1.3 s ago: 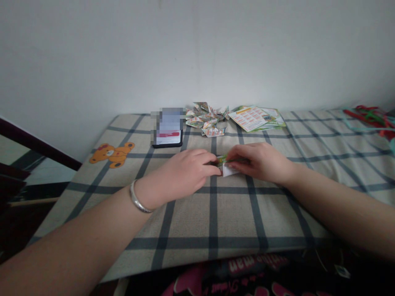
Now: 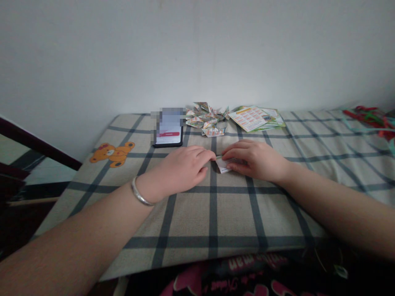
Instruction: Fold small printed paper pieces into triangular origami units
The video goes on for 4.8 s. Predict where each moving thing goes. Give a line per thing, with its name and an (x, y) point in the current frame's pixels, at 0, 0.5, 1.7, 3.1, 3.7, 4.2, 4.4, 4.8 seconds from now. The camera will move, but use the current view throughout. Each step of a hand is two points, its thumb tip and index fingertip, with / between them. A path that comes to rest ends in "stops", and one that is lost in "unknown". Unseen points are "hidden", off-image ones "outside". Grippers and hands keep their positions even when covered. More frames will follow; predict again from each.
left hand: (206, 166)/(213, 161) (207, 168)/(216, 164) (207, 171)/(217, 168) (216, 165)/(219, 161) (213, 155)/(213, 155) (212, 152)/(209, 152) (209, 151)/(208, 152) (207, 155)/(207, 157)
right hand: (229, 167)/(224, 162) (227, 165)/(223, 161) (227, 166)/(221, 156) (227, 160)/(227, 162) (227, 161)/(226, 153) (223, 157)/(226, 153) (226, 153)/(228, 151) (225, 156)/(225, 156)

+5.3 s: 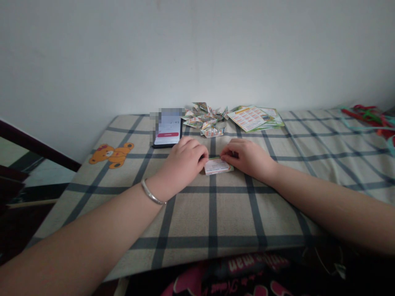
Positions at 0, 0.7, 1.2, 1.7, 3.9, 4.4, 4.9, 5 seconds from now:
left hand: (207, 157)/(205, 159) (204, 168)/(209, 168) (202, 177)/(207, 173) (203, 189)/(211, 171) (196, 181)/(202, 183) unknown
right hand: (223, 157)/(223, 158) (223, 158)/(224, 158) (221, 176)/(217, 173) (221, 178)/(215, 175) (221, 181)/(213, 179) (225, 181)/(223, 180) (241, 174)/(236, 178) (241, 174)/(236, 178)

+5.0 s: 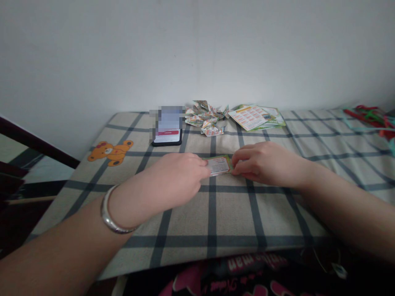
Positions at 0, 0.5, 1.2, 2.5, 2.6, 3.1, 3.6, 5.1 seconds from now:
left hand: (202, 177)/(204, 179) (208, 166)/(211, 159) (209, 169)/(224, 151) (210, 155)/(219, 154) (211, 157)/(219, 152) (208, 157)/(217, 157) (207, 156)/(214, 156) (214, 179)/(217, 181)
right hand: (242, 173)/(237, 177) (234, 168)/(231, 165) (231, 158)/(222, 146) (230, 158)/(228, 159) (231, 158)/(229, 158) (232, 159)/(225, 158) (228, 179)/(217, 178) (232, 168)/(228, 171)

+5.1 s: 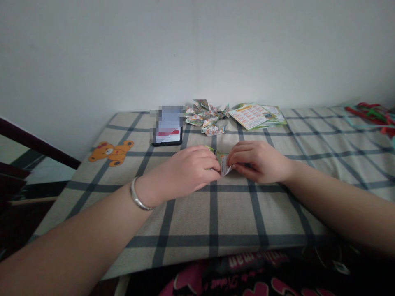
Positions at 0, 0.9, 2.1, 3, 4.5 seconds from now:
right hand: (234, 168)/(229, 170) (225, 162)/(224, 161) (232, 163)/(230, 161) (231, 165)/(223, 163) (237, 169)/(235, 170)

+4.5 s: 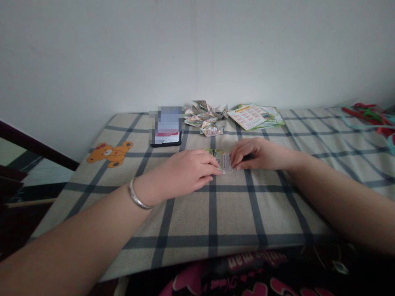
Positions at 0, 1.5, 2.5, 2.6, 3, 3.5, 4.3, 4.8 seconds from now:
left hand: (212, 178)/(222, 175) (215, 177)/(224, 172) (214, 177)/(224, 170) (212, 174)/(221, 170) (211, 173)/(221, 170) (207, 173)/(218, 169) (208, 175)/(219, 169) (202, 176)/(222, 168)
right hand: (235, 170)/(234, 170) (226, 156)/(226, 159) (230, 163)/(225, 163) (229, 162)/(223, 162) (228, 161)/(222, 161) (227, 168)/(222, 169) (233, 163)/(228, 165) (240, 159)/(237, 161)

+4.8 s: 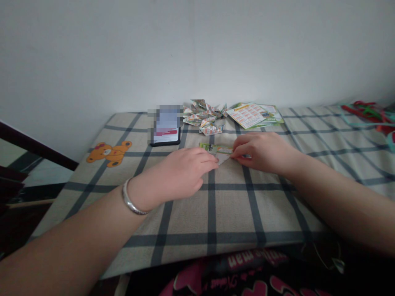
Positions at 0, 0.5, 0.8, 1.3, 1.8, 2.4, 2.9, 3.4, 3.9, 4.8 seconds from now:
left hand: (200, 174)/(220, 166) (199, 171)/(217, 170) (200, 168)/(214, 169) (211, 167)/(217, 163) (214, 168)/(209, 169) (206, 159)/(213, 162) (212, 167)/(214, 166) (203, 152)/(207, 155) (201, 146)/(201, 143) (211, 167)/(215, 162)
right hand: (238, 157)/(235, 159) (240, 155)/(241, 157) (234, 154)/(238, 153) (230, 155)/(235, 155) (219, 169)/(224, 164) (226, 160)/(222, 157) (228, 158)/(226, 157) (232, 148)/(229, 145) (229, 148)/(231, 140) (227, 153)/(221, 153)

